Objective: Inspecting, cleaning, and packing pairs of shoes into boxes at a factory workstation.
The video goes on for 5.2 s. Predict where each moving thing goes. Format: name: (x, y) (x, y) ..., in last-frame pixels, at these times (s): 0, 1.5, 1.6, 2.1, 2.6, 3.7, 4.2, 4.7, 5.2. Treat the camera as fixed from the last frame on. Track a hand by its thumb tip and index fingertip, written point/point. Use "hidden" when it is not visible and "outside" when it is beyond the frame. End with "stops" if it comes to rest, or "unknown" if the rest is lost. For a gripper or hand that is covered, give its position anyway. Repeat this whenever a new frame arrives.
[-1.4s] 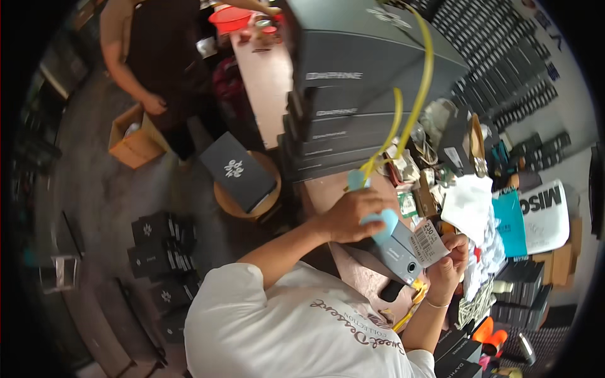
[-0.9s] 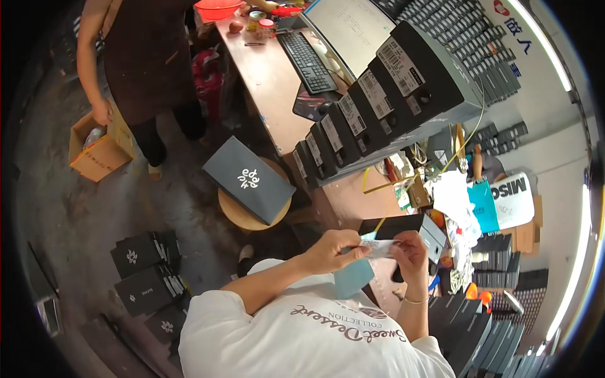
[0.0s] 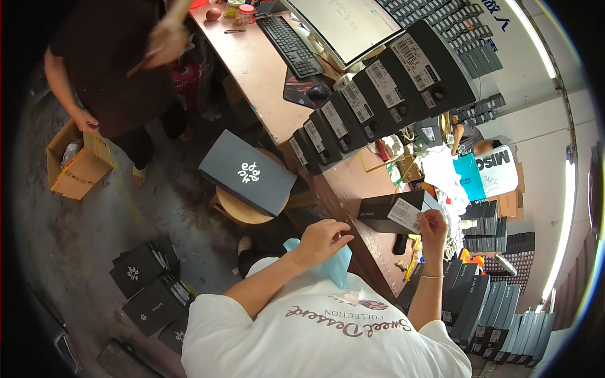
white barcode label: (406, 215) (423, 222) (424, 220) (420, 218) (421, 215) (421, 215) (409, 238) hidden hidden
light blue backing paper: (331, 265) (401, 220) (400, 220) (402, 222) (391, 243) hidden hidden hidden hidden
dark grey shoe box: (395, 213) (401, 222) (401, 222) (405, 222) (404, 214) (404, 214) (401, 232) (386, 222) (405, 218)
dark grey shoe box lid: hidden (428, 202) (427, 202) (428, 205) (426, 200) (426, 200) (416, 222) (394, 219) (392, 198)
left hand: (348, 239)/(347, 227) (413, 224)/(418, 200) (412, 224)/(418, 201) (408, 220)/(419, 199) (398, 235)/(406, 231) (393, 258)/(394, 240) (385, 199)/(386, 212) (382, 216)/(370, 215) (383, 187)/(373, 175)
right hand: (420, 215)/(421, 216) (427, 220)/(431, 223) (426, 220)/(430, 223) (420, 221)/(430, 218) (386, 258)/(387, 231) (415, 247)/(412, 237) (422, 238)/(424, 225) (396, 235)/(392, 233) (388, 226)/(387, 216)

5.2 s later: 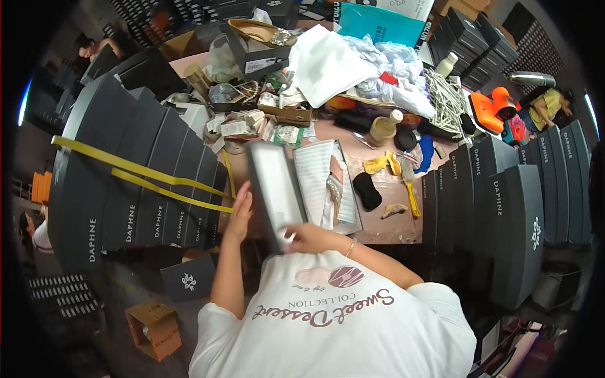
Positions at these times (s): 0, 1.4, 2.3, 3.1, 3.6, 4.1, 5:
dark grey shoe box lid: (275, 196) (255, 196) stops
pink pointed high-heeled shoe: (335, 186) (297, 210) (284, 223) (294, 202) (301, 203) (298, 213) (299, 204)
left hand: (256, 198)/(248, 187) (288, 206)/(301, 203) (288, 242)/(277, 216) (292, 223)/(290, 200) (306, 221)/(302, 198) (307, 225)/(298, 202) (305, 218)/(298, 199)
right hand: (292, 236)/(291, 217) (324, 206)/(324, 199) (284, 223)/(287, 207) (300, 215)/(293, 194) (305, 178)/(300, 162) (302, 192)/(287, 172) (302, 183)/(299, 177)

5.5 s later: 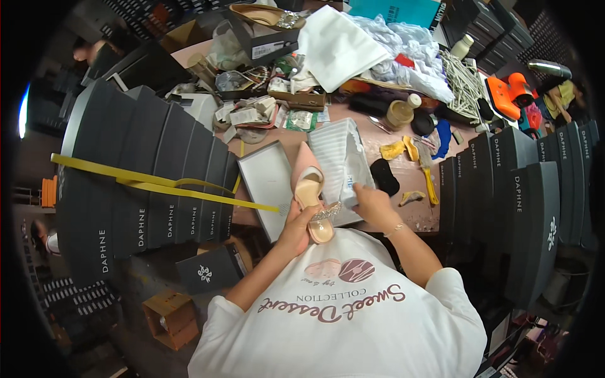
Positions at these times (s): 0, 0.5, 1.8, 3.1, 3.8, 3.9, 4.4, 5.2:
pink pointed high-heeled shoe: (310, 193) (315, 190) (253, 162) stops
pink pointed high-heeled shoe: hidden hidden hidden hidden (333, 181) (334, 166) (305, 168) (337, 211)
white translucent shoe bag: hidden hidden hidden (337, 145) (332, 163) (325, 147) (293, 151) (332, 216)
white ribbed foam sheet: (328, 156) (328, 156) (329, 161) (309, 151) (288, 164) stops
crumpled white paper wad: (354, 190) (309, 192) hidden hidden hidden hidden hidden hidden
left hand: (316, 209)/(311, 191) (321, 212)/(314, 185) (336, 201)/(327, 180) (358, 181)/(354, 162) (313, 185)/(309, 179) (312, 182)/(308, 175) (305, 171)/(314, 159) (309, 208)/(316, 203)
right hand: (353, 203)/(356, 192) (319, 200)/(307, 183) (343, 189)/(344, 185) (339, 206)/(334, 196) (339, 157)/(343, 151) (339, 143)/(342, 138) (338, 164)/(339, 144) (364, 215)/(350, 187)

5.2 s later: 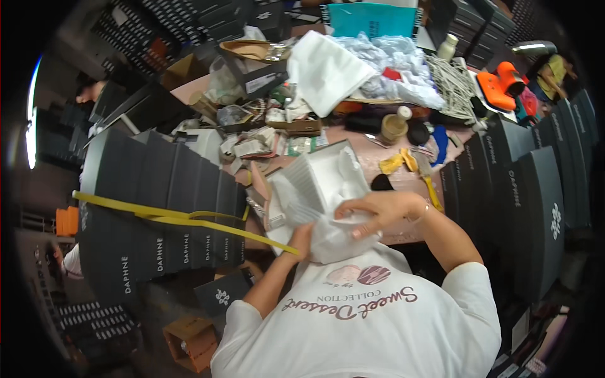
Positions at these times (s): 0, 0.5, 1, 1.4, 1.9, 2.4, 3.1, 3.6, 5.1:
pink pointed high-heeled shoe: (340, 232) (399, 171) (338, 205) (333, 212) (330, 212) (328, 213) (336, 215) (338, 215) (307, 225)
white translucent shoe bag: (333, 236) (309, 164) hidden hidden hidden hidden hidden hidden hidden
crumpled white paper wad: hidden (387, 165) (340, 216) (331, 210) (360, 184) (335, 202) (331, 204) hidden hidden
left hand: (315, 230)/(322, 225) (299, 203)/(294, 197) (328, 197)/(350, 200) (333, 224)/(345, 214) (327, 213)/(338, 207) (334, 222)/(335, 206) (342, 227)/(342, 208) (348, 234)/(347, 210) (294, 228)/(315, 226)
right hand: (362, 234)/(348, 208) (412, 181)/(409, 160) (365, 201)/(358, 189) (354, 223)/(335, 208) (357, 194)/(359, 183) (339, 208)/(335, 193) (336, 213)/(334, 207) (338, 200)/(332, 177) (385, 158)/(376, 147)

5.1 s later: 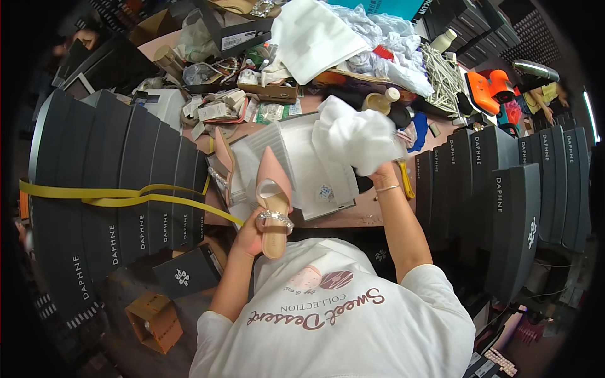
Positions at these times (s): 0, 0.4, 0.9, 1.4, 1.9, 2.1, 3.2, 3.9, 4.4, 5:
pink pointed high-heeled shoe: (224, 164) (224, 164) (224, 164) (224, 164) (224, 164) (224, 164) (244, 166) (276, 205) (293, 195) (313, 188)
pink pointed high-heeled shoe: (274, 201) (287, 205) (298, 205) (299, 200) (298, 195) (300, 193) (314, 174) (327, 196) (308, 164) (309, 140)
left hand: (259, 205)/(283, 202) (288, 223)/(293, 204) (299, 217)/(303, 203) (296, 204)/(306, 199) (297, 204)/(305, 191) (307, 207)/(307, 188) (247, 176)/(238, 168) (289, 225)/(294, 244) (301, 206)/(318, 219) (308, 154)/(321, 154)
right hand: (367, 136)/(357, 123) (315, 191)/(310, 187) (301, 207)/(303, 202) (313, 207)/(307, 198) (325, 172)/(329, 158) (298, 180)/(298, 142) (320, 189)/(326, 169) (334, 216)/(324, 222) (313, 178)/(315, 161) (359, 154)/(360, 158)

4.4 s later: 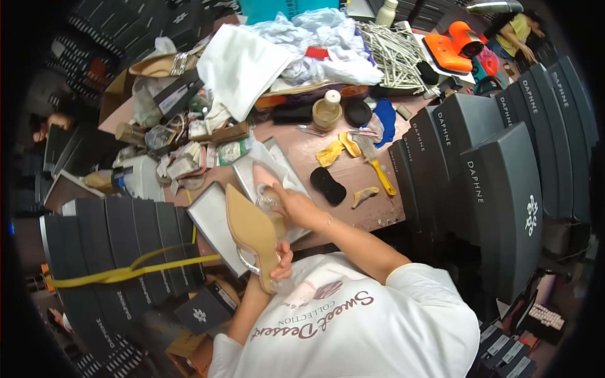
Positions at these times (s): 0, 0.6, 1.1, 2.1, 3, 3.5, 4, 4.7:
pink pointed high-heeled shoe: (253, 234) (275, 219) (273, 213) (259, 237) (207, 223) stops
pink pointed high-heeled shoe: (271, 195) (261, 174) (261, 174) (261, 174) (271, 194) (249, 194) (270, 212) (268, 196)
yellow-stained cleaning cloth: (350, 145) (350, 145) (323, 151) (241, 186) (316, 171) (347, 117) (338, 96) (362, 96)
left hand: (268, 240)/(285, 249) (262, 190)/(280, 182) (255, 183)/(277, 180) (231, 201)/(253, 189) (274, 213)/(263, 194) (264, 224)/(245, 198) (272, 243)/(269, 220) (275, 228)/(276, 214)
right hand: (278, 208)/(277, 190) (317, 170)/(321, 173) (329, 162)/(326, 156) (263, 252)/(263, 249) (326, 166)/(318, 164) (346, 123)/(345, 116) (332, 110)/(333, 92) (353, 105)/(361, 92)

